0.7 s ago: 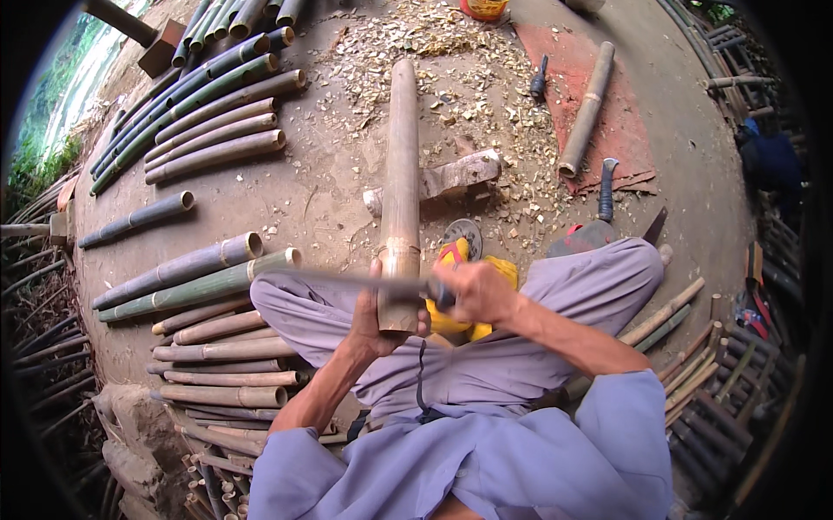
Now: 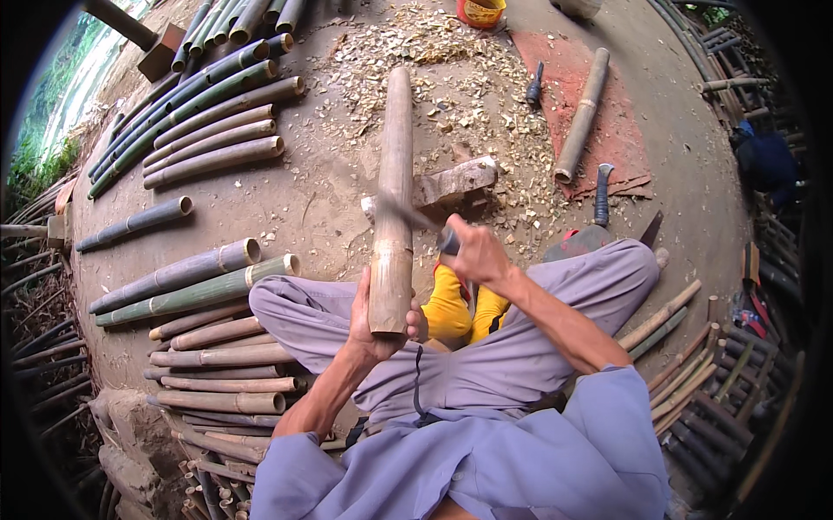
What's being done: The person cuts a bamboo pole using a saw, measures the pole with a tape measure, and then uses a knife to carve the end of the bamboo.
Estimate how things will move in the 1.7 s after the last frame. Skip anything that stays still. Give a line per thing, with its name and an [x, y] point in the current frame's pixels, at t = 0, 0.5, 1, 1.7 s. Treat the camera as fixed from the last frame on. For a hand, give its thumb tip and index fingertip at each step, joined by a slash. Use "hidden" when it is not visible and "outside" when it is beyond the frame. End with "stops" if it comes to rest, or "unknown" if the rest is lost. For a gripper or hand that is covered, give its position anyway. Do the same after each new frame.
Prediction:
thick tan bamboo pole: [394, 201] [394, 204] [391, 201] [378, 200]
long knife with black handle: [398, 209] [376, 261] [369, 276] [361, 240]
left hand: [360, 270]/[408, 286] [359, 271]/[410, 285] [366, 269]/[410, 277] [348, 267]/[392, 272]
right hand: [443, 262]/[449, 246] [437, 275]/[448, 257] [443, 279]/[447, 263] [430, 281]/[435, 262]

